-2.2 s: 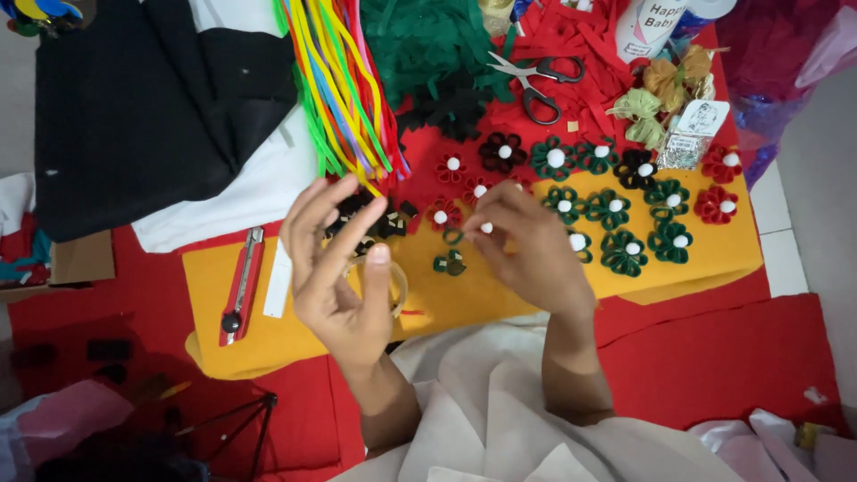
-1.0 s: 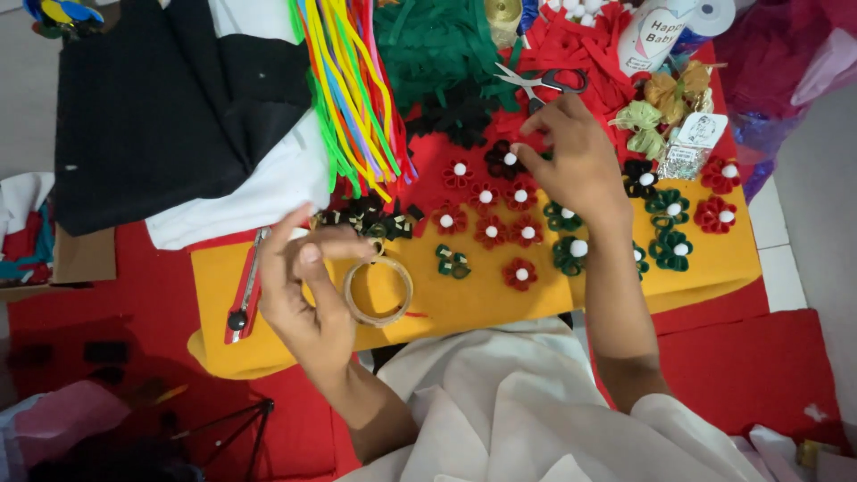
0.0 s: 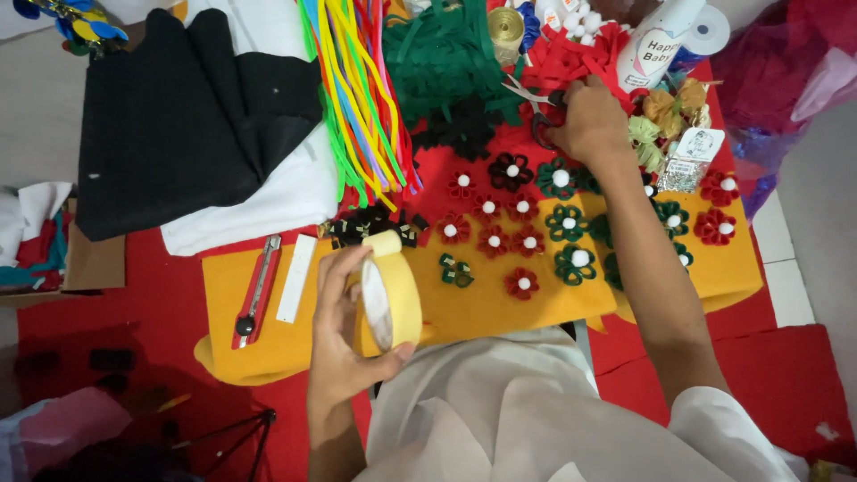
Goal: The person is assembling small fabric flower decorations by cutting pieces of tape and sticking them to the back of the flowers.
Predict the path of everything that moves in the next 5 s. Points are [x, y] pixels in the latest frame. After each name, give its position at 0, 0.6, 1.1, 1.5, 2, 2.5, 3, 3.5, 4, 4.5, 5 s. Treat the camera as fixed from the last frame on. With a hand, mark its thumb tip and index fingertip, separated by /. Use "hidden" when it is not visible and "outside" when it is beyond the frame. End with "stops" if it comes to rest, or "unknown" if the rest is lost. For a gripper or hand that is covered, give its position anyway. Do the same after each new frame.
black-handled scissors: [542, 106] [606, 167] [572, 268] [558, 258] [573, 243] [552, 290] [509, 284] [507, 287] [511, 288] [495, 304] [492, 288]
roll of yellow tape: [390, 297] [452, 261] [474, 297] [475, 300] [369, 307] stops
small cut pieces of yellow tape: hidden hidden hidden hidden [510, 231] [498, 271] [459, 244] [471, 255] [451, 273] [452, 270] [455, 252]
left hand: [411, 341]/[371, 251] [461, 316]/[430, 205] [471, 349]/[468, 228] [472, 355]/[465, 231] [386, 342]/[364, 273] [498, 273]/[495, 253] [461, 252]/[452, 246] [474, 263]/[468, 255] [468, 266]/[458, 278] [470, 271]/[464, 272] [449, 254]/[449, 252]
right hand: [540, 133]/[572, 105] [596, 232]/[614, 173] [596, 346]/[572, 262] [567, 309]/[587, 261] [570, 269]/[596, 255] [586, 335]/[563, 320] [469, 342]/[506, 279] [479, 310]/[511, 296] [477, 315]/[510, 304] [514, 341]/[490, 341] [458, 333]/[494, 285]

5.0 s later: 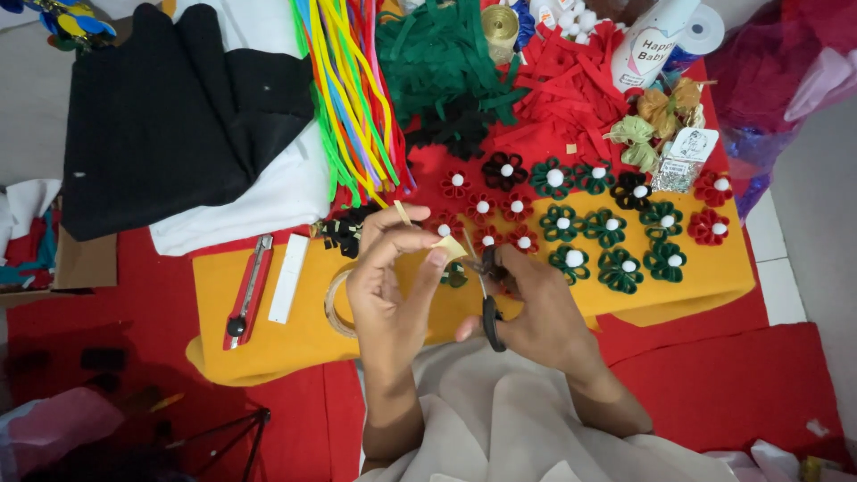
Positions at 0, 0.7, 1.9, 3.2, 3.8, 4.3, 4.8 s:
black-handled scissors: [487, 284] [491, 276] [495, 295] [558, 255] [553, 260] [542, 264] [493, 278]
small cut pieces of yellow tape: [450, 246] [463, 240] [444, 246] [494, 239] [488, 240] [482, 231] [465, 227]
left hand: [443, 248]/[443, 246] [456, 246]/[451, 247] [447, 247]/[450, 250] [467, 239]/[457, 207] [484, 255]/[476, 252] [478, 240]/[473, 241] [463, 234]/[457, 240]
right hand: [453, 329]/[489, 281] [466, 287]/[499, 278] [484, 335]/[472, 313] [496, 239]/[510, 239] [491, 248]/[503, 250] [484, 260]/[491, 243] [455, 299]/[487, 280]

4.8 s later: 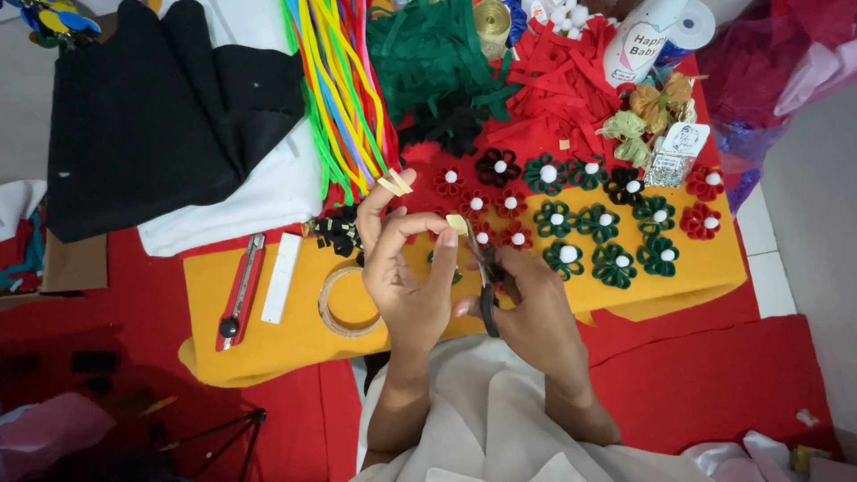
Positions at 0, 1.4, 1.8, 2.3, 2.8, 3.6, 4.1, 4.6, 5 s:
black-handled scissors: [486, 274] [488, 276] [495, 272] [475, 286] [500, 305] [524, 276] [510, 269] [495, 291] [514, 292]
small cut pieces of yellow tape: [457, 224] [463, 236] [450, 258] [441, 273] [450, 256] [463, 262] [470, 218] [477, 237] [431, 192]
left hand: [455, 231]/[449, 237] [461, 245]/[457, 252] [458, 271]/[447, 270] [458, 288]/[436, 280] [444, 269]/[440, 265] [454, 274]/[452, 269] [445, 332]/[450, 277] [427, 344]/[438, 266] [442, 271]/[458, 235]
right hand: [449, 297]/[480, 277] [478, 276]/[491, 283] [474, 281]/[497, 279] [472, 320]/[464, 326] [473, 338]/[478, 292] [523, 286]/[532, 284] [492, 290]/[518, 280] [496, 330]/[500, 324] [483, 327]/[493, 300]

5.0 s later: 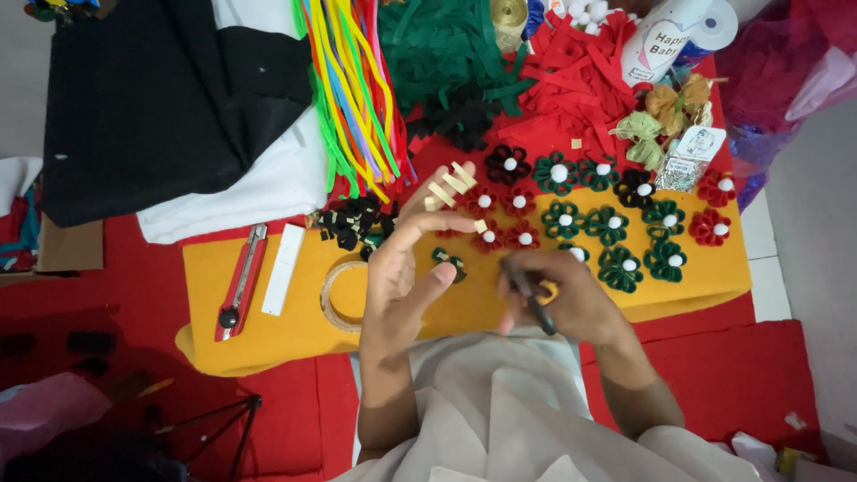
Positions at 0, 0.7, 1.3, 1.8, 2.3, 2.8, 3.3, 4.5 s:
black-handled scissors: [525, 292] [585, 253] [517, 231] [546, 211] [566, 230] [552, 231] [485, 265] [467, 281]
small cut pieces of yellow tape: [450, 189] [454, 174] [467, 184] [475, 191] [400, 190] [398, 195] [376, 194] [403, 194]
left hand: [460, 273]/[475, 234] [483, 289]/[462, 218] [467, 296]/[423, 191] [452, 285]/[403, 176] [450, 235]/[362, 183] [456, 232]/[375, 193] [415, 229]/[361, 206] [439, 241]/[378, 197]
right hand: [492, 327]/[503, 299] [504, 232]/[524, 238] [452, 229]/[466, 225] [480, 205]/[496, 202] [498, 220]/[507, 248] [489, 232]/[496, 209] [445, 304]/[467, 268] [440, 303]/[456, 308]

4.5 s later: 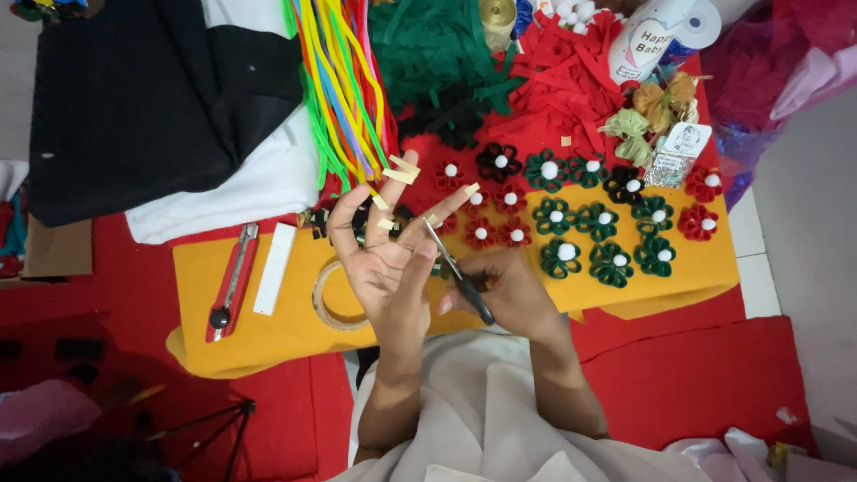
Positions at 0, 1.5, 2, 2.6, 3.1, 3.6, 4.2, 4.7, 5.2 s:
black-handled scissors: [461, 278] [548, 233] [519, 247] [473, 266] [473, 268] [458, 277] [450, 293] [455, 309] [449, 361]
left hand: [430, 236]/[370, 194] [461, 237]/[454, 214] [439, 226]/[446, 224] [416, 225]/[439, 202] [380, 257]/[371, 162] [370, 283]/[350, 160] [361, 280]/[359, 163] [332, 287]/[367, 158] [287, 298]/[373, 161]
right hand: [433, 300]/[450, 305] [478, 234]/[491, 225] [465, 265]/[485, 225] [431, 288]/[459, 276] [446, 281]/[458, 286] [438, 295]/[458, 290] [451, 319]/[455, 324] [456, 339]/[465, 346] [479, 353]/[469, 394]

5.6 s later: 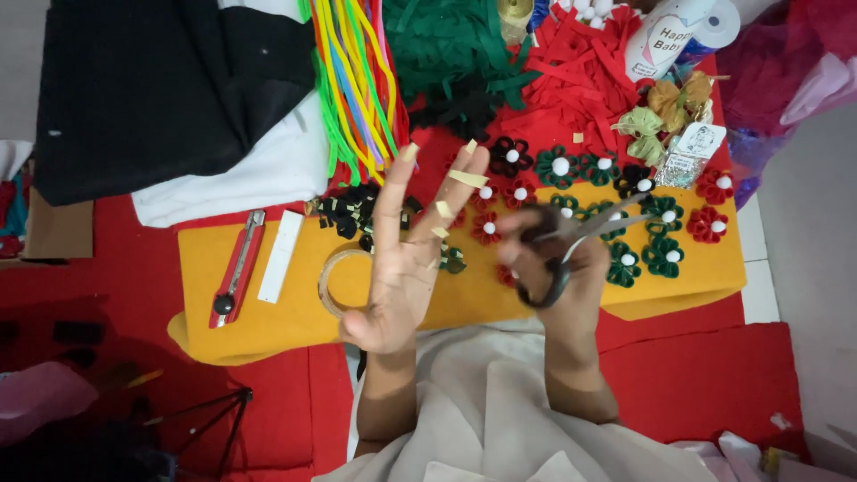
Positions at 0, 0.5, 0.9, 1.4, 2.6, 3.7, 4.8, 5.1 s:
black-handled scissors: [562, 241] [572, 205] [575, 238] [559, 240] [504, 250] [485, 297] [579, 218] [566, 182]
small cut pieces of yellow tape: [449, 201] [472, 205] [413, 210] [416, 217] [417, 214] [416, 194] [420, 206] [380, 179]
left hand: [347, 322]/[407, 154] [441, 358]/[427, 148] [471, 221]/[393, 172] [484, 229]/[409, 182] [418, 221]/[397, 186] [324, 279]/[376, 156] [383, 266]/[426, 190] [389, 213]/[372, 168]
right hand: [501, 245]/[516, 272] [497, 198]/[512, 191] [494, 218]/[510, 219] [491, 233]/[499, 231] [473, 268]/[504, 263] [461, 334]/[505, 316] [522, 220]/[523, 213] [518, 183]/[544, 149]

